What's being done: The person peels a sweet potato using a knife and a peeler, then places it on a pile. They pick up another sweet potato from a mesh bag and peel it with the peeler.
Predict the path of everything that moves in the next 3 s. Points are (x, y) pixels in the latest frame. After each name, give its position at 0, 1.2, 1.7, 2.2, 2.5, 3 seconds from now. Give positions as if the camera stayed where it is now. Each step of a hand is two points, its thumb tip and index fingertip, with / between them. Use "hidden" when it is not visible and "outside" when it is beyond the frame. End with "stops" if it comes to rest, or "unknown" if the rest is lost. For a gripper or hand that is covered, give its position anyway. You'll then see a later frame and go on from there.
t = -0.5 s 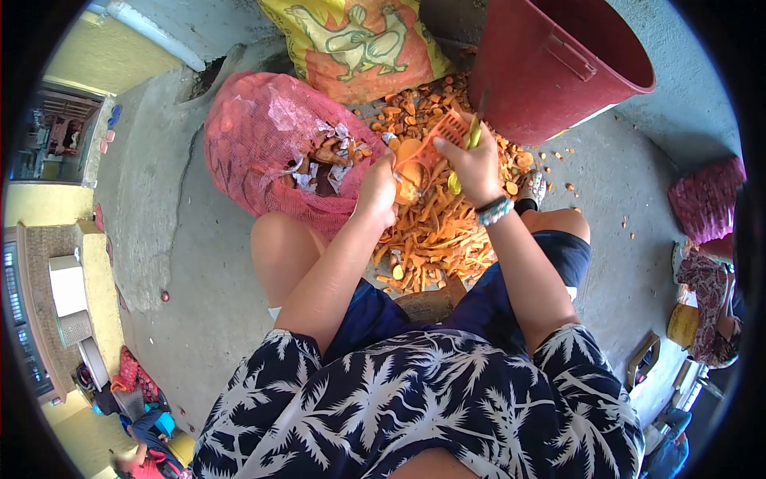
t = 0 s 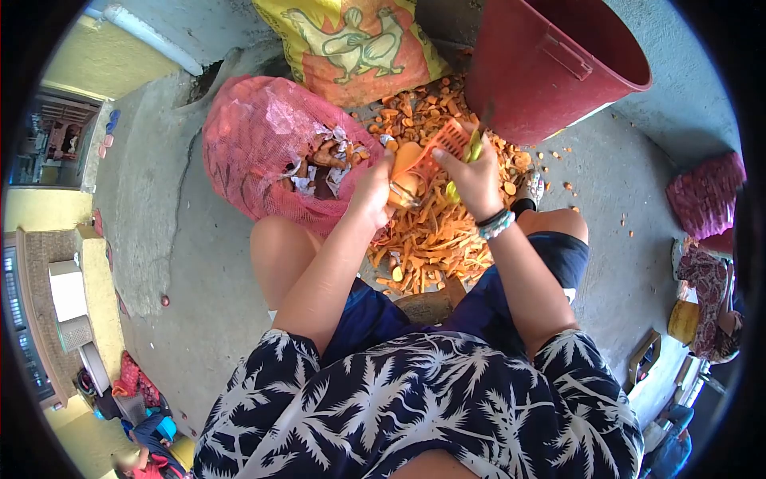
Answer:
partly peeled sweet potato: (405, 174) (399, 181) (380, 170) (390, 171) stops
orange plastic peeler: (438, 148) (482, 115) (460, 134) (446, 145) (431, 145) (436, 147)
knife with yellow-green handle: (474, 144) (514, 117) (498, 141) (487, 140) (466, 135) (476, 141)
left hand: (382, 147)/(406, 154) (366, 151)/(399, 171) (363, 145)/(377, 151) (375, 146)/(395, 146) (383, 154)/(405, 158) (379, 150)/(401, 153)
right hand: (438, 150)/(452, 129) (484, 110)/(498, 103) (464, 133)/(480, 124) (453, 138)/(462, 124) (431, 142)/(441, 120) (437, 144)/(449, 125)

